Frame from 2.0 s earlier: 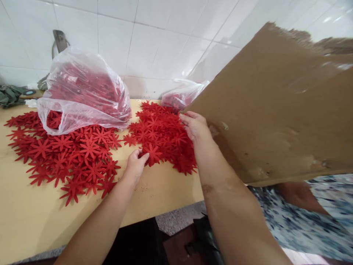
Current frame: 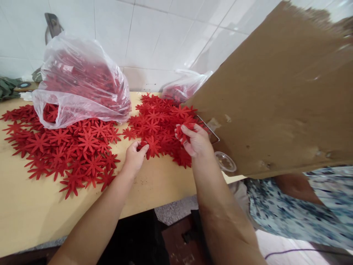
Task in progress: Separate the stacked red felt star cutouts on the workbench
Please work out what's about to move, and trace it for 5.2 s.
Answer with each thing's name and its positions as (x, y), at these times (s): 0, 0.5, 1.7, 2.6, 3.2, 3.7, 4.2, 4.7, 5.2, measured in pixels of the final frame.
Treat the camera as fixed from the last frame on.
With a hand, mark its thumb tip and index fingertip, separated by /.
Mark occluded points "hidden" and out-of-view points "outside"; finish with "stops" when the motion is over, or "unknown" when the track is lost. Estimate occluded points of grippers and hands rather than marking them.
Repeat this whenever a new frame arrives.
red felt star cutout: (184, 132) (188, 120) (185, 121) stops
left hand: (148, 145)/(147, 144) (148, 146)/(148, 146) (150, 144)/(149, 144) (151, 144)/(150, 140) (149, 146)/(146, 140) (151, 149)/(150, 139) (152, 148)/(153, 149) stops
right hand: (180, 126)/(187, 128) (180, 119)/(189, 121) (147, 142)/(151, 140) (154, 142)/(157, 137) (153, 144)/(156, 139) (157, 143)/(160, 140) (155, 147)/(159, 144) (160, 141)/(168, 143) (163, 141)/(166, 137)

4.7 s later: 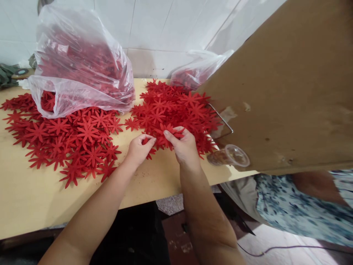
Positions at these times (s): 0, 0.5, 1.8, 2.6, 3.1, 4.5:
stack of red felt star cutouts: (153, 141) (155, 139) (141, 147) (155, 141) (157, 141) (156, 139)
small bunch of red felt star cutouts: hidden hidden hidden hidden (180, 126) (176, 134)
left hand: (156, 139)/(156, 141) (155, 139)/(155, 139) (138, 124)/(149, 129) (154, 141)/(152, 134) (151, 137)/(150, 133) (148, 135)/(148, 133)
right hand: (164, 131)/(172, 133) (167, 131)/(171, 127) (136, 152)/(136, 146) (161, 133)/(159, 138) (188, 121)/(186, 130) (179, 128)/(175, 139)

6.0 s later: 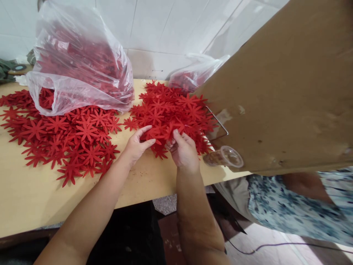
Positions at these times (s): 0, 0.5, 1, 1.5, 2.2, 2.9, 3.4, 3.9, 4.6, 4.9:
stack of red felt star cutouts: (155, 135) (155, 135) (155, 135) (155, 135) (153, 136) (152, 137) (150, 137) (150, 141) (151, 143) (152, 142)
pile of red felt star cutouts: (167, 113) (167, 113) (167, 113) (167, 113) (167, 113) (167, 113) (167, 113) (164, 112) (158, 96) (162, 94)
small bunch of red felt star cutouts: (175, 130) (175, 125) (175, 129) (178, 130) (193, 111) (206, 103) (195, 103) hidden hidden hidden
left hand: (157, 140)/(153, 126) (151, 134)/(149, 131) (150, 135)/(151, 131) (150, 133)/(150, 133) (149, 133)/(148, 134) (148, 133)/(146, 136) (147, 132)/(145, 137) (149, 136)/(150, 136) (152, 139)/(153, 138) (154, 138)/(153, 138)
right hand: (174, 130)/(176, 137) (173, 131)/(175, 134) (172, 133)/(177, 133) (174, 130)/(178, 131) (189, 109)/(193, 117) (194, 104)/(206, 93) (185, 108)/(209, 97) (159, 125)/(183, 110) (167, 108)/(185, 93) (172, 158)/(187, 145)

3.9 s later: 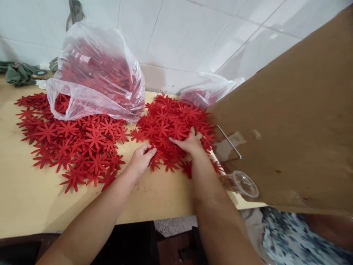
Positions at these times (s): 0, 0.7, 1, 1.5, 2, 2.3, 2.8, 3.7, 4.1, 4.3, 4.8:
stack of red felt star cutouts: (157, 155) (159, 157) (160, 156) (143, 140) (142, 136) (140, 134) (161, 150) (163, 153) (163, 154) (161, 152) (160, 153)
pile of red felt star cutouts: (174, 127) (169, 110) (173, 108) stops
small clump of red felt star cutouts: (188, 168) (188, 168) (198, 167) (193, 151) stops
left hand: (157, 150)/(158, 150) (160, 153)/(161, 152) (162, 153)/(161, 153) (148, 137)/(144, 138) (144, 133)/(137, 137) (141, 130)/(135, 136) (157, 146)/(159, 152) (163, 152)/(159, 155) (161, 152)/(158, 154) (160, 151)/(155, 154) (160, 155)/(157, 152)
right hand: (168, 139)/(193, 126) (178, 123)/(198, 110) (179, 175)/(196, 163) (156, 153)/(163, 137) (149, 144)/(147, 136) (152, 140)/(150, 137) (163, 150)/(163, 149) (186, 148)/(181, 157) (190, 148)/(180, 159) (181, 150)/(179, 151) (178, 151)/(178, 149)

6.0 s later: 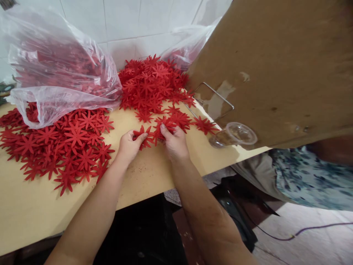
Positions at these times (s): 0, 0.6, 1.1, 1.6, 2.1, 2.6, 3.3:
stack of red felt star cutouts: (144, 137) (147, 135) (151, 134) (157, 128) (135, 115) (112, 118) (129, 131)
left hand: (148, 133)/(144, 137) (148, 133)/(142, 138) (146, 135)/(147, 134) (143, 133)/(145, 134) (143, 139)/(148, 137) unknown
right hand: (161, 124)/(162, 123) (164, 124)/(166, 124) (152, 130)/(156, 127) (155, 123)/(158, 121) (127, 120)/(129, 113) (112, 124)/(112, 120) unknown

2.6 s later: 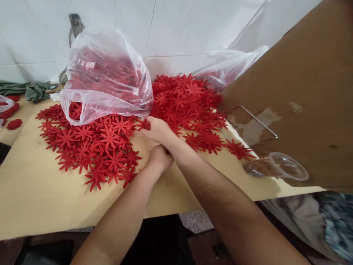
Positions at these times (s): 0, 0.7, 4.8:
stack of red felt star cutouts: (145, 124) (162, 140) hidden

